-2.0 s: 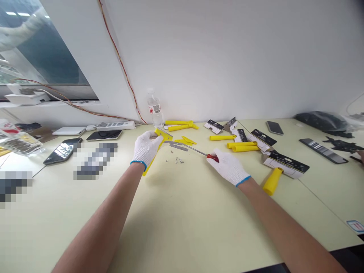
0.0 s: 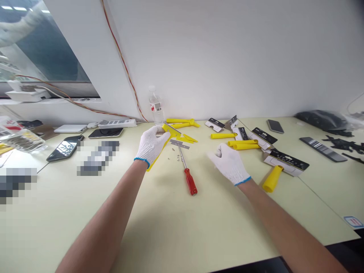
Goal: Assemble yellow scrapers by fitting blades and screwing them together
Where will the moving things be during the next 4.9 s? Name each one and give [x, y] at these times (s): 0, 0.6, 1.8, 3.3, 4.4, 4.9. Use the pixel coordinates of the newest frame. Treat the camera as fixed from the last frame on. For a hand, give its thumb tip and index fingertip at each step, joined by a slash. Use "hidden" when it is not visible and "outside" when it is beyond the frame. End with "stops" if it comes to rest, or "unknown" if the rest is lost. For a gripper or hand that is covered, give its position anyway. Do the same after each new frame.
red-handled screwdriver: [187, 171] [182, 170] [201, 154] [201, 157] hidden hidden
right hand: [206, 155]/[217, 159] [177, 176]/[191, 188] [202, 156]/[208, 162] [207, 158]/[210, 166] unknown

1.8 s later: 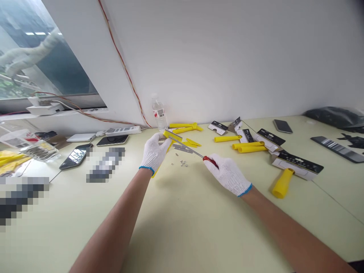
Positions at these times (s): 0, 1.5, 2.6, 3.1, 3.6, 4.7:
left hand: [172, 139]/[171, 137] [172, 142]/[171, 142] stops

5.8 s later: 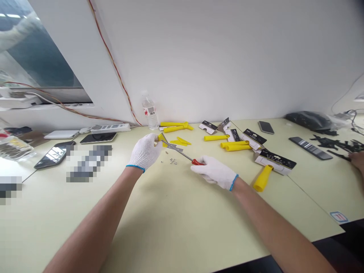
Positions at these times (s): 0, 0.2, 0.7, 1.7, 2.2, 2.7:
right hand: [194, 164]/[197, 171] [193, 159]/[198, 161] [193, 162]/[198, 165] [193, 164]/[200, 166] [192, 164]/[200, 166] [198, 162]/[198, 173]

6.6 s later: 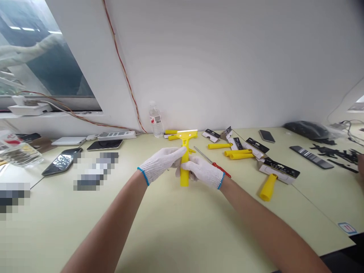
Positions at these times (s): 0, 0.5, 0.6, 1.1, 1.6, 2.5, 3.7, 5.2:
yellow scraper with blade: [185, 154] [173, 137] [173, 135] [167, 130] [172, 140] [179, 159] [182, 161] hidden
black and white packaging card: [211, 135] [211, 135] [209, 135] [200, 137] [178, 161] [173, 156] [190, 137] hidden
left hand: [186, 152]/[183, 157] [172, 138]/[171, 141] [171, 138]/[170, 142] [160, 131]/[158, 134] [174, 139]/[169, 140] [177, 153]/[170, 159] [190, 143]/[190, 149] unknown

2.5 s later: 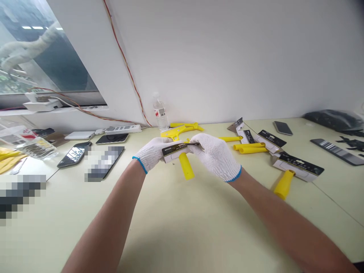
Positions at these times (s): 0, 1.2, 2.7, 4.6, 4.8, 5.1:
yellow scraper with blade: [182, 154] [187, 156] hidden [260, 156] stops
black and white packaging card: [178, 150] [196, 130] hidden [288, 152] stops
yellow scraper handle: [187, 129] [187, 129] [187, 129] [183, 128] [179, 139] [160, 134]
left hand: [182, 147]/[175, 153] [196, 136]/[196, 143] unknown
right hand: [192, 144]/[192, 144] [206, 128]/[210, 131] unknown

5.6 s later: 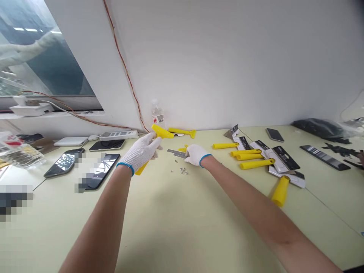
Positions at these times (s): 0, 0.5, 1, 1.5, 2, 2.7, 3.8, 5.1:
yellow scraper handle: [153, 144] [153, 146] [170, 148] [170, 143] [178, 147] stops
gray metal blade: [181, 155] [181, 158] [185, 142] [192, 141] [189, 143] [188, 142] stops
left hand: [162, 140]/[160, 146] [162, 144]/[161, 149] [173, 149]/[170, 159] [174, 147]/[176, 139] [182, 151]/[181, 151] [183, 151]/[181, 151] [183, 150]/[182, 152] [183, 150]/[178, 155]

